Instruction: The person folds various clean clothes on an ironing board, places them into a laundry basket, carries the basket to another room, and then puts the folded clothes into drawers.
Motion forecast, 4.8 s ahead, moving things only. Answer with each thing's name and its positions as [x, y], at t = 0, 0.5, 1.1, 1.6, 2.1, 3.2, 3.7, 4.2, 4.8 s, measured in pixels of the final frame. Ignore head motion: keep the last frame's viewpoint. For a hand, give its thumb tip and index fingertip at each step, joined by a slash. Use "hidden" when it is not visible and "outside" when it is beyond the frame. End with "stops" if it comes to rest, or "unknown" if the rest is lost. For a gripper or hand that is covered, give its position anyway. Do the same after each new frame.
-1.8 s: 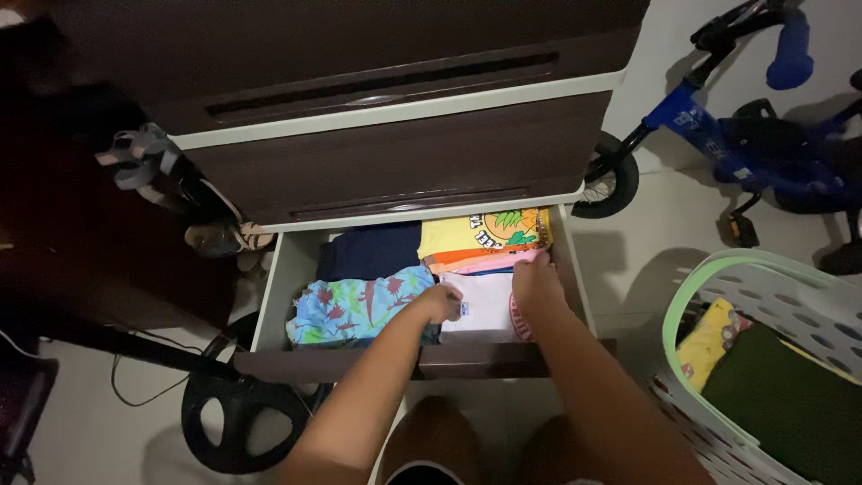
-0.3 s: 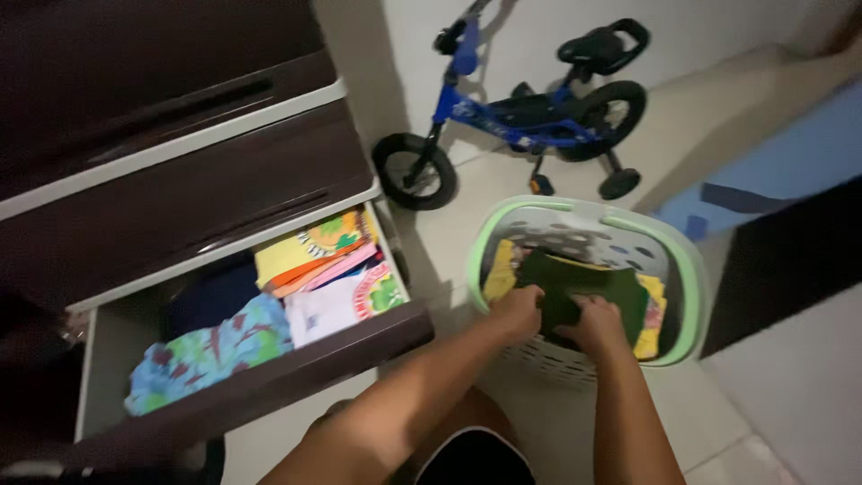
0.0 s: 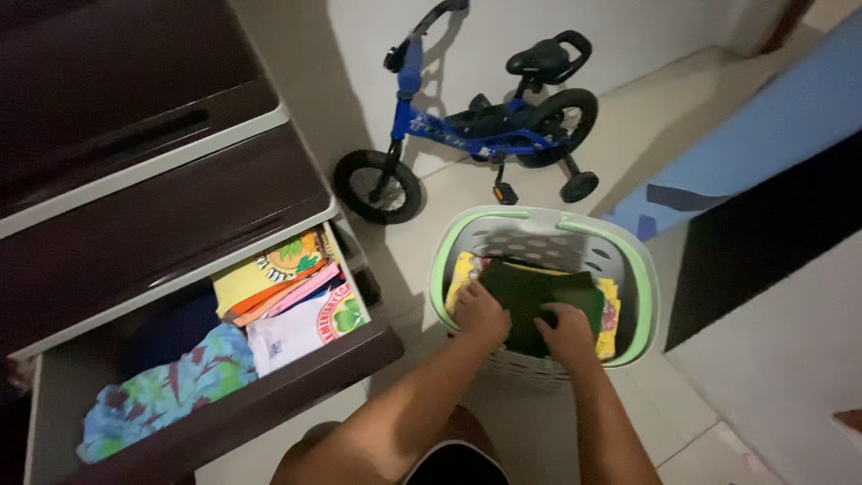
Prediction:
folded dark green clothes: [539, 302] [552, 297] [522, 301] [338, 309] [206, 254] [146, 227] outside outside outside
brown plastic dresser drawer: [162, 236] [162, 236] [162, 236] [162, 236] [145, 237] [124, 375] [64, 437] stops
left hand: [504, 312]/[471, 286] [512, 308]/[498, 299] [495, 315]/[470, 297] [238, 300]/[272, 288] [57, 280]/[74, 276] [90, 435]/[81, 438] outside outside outside
right hand: [536, 320]/[544, 305] [553, 310]/[559, 314] [529, 316]/[537, 319] [406, 313]/[354, 309] [201, 233]/[183, 229] [134, 201]/[102, 184] outside outside outside

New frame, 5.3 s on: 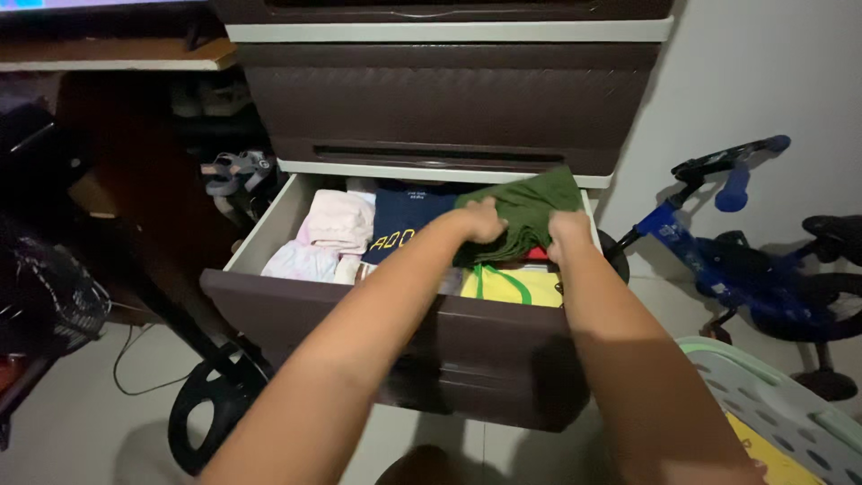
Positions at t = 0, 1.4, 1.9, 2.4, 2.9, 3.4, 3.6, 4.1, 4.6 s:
folded dark green clothes: [525, 213] [511, 212] [496, 230] hidden hidden hidden hidden hidden hidden
brown plastic dresser drawer: [397, 323] [397, 323] [398, 319] [432, 248] [438, 248] [436, 240] [443, 210] [437, 221] [437, 221]
left hand: [508, 223]/[489, 200] [523, 238]/[529, 209] [464, 299]/[446, 303] [470, 262]/[449, 217] [439, 255]/[413, 216] [422, 244]/[384, 179] [415, 235]/[390, 172] [414, 236]/[392, 175] [600, 424]/[584, 347]
right hand: [549, 207]/[553, 199] [524, 217]/[535, 195] [507, 239]/[525, 232] [477, 262]/[485, 225] [469, 264]/[497, 219] [465, 244]/[503, 190] [476, 228]/[504, 177] [480, 251]/[495, 193] [622, 398]/[638, 379]

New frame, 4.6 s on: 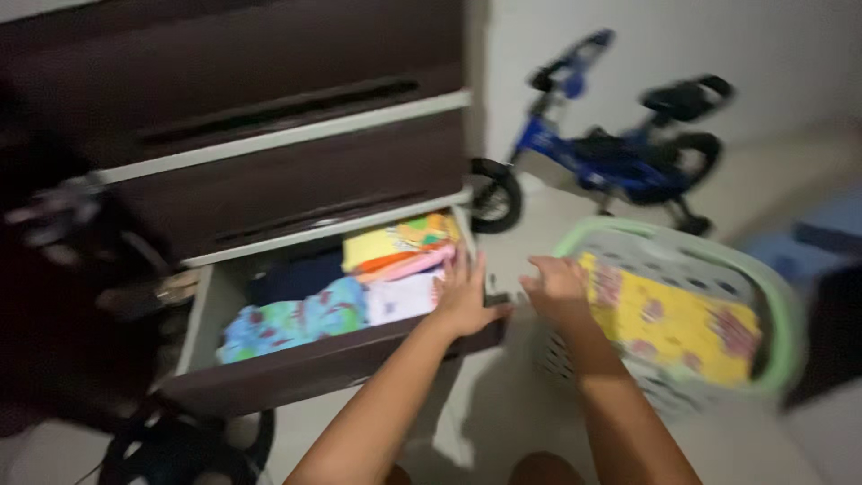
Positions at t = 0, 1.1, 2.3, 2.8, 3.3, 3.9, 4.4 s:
stack of folded clothes with yellow printed top: [667, 323] [691, 376] [695, 359] [684, 357] [695, 361] [712, 373] [708, 367]
left hand: [510, 311]/[477, 247] [602, 388]/[601, 374] [624, 353]/[614, 328] [610, 340]/[595, 312] [583, 332]/[581, 310] [645, 344]/[625, 341] [645, 323]/[660, 329]
right hand: [523, 280]/[533, 258] [632, 395]/[649, 415] [623, 322]/[641, 317] [642, 332]/[635, 326] [654, 336]/[655, 339] [681, 332]/[631, 324] [697, 341]/[688, 339]

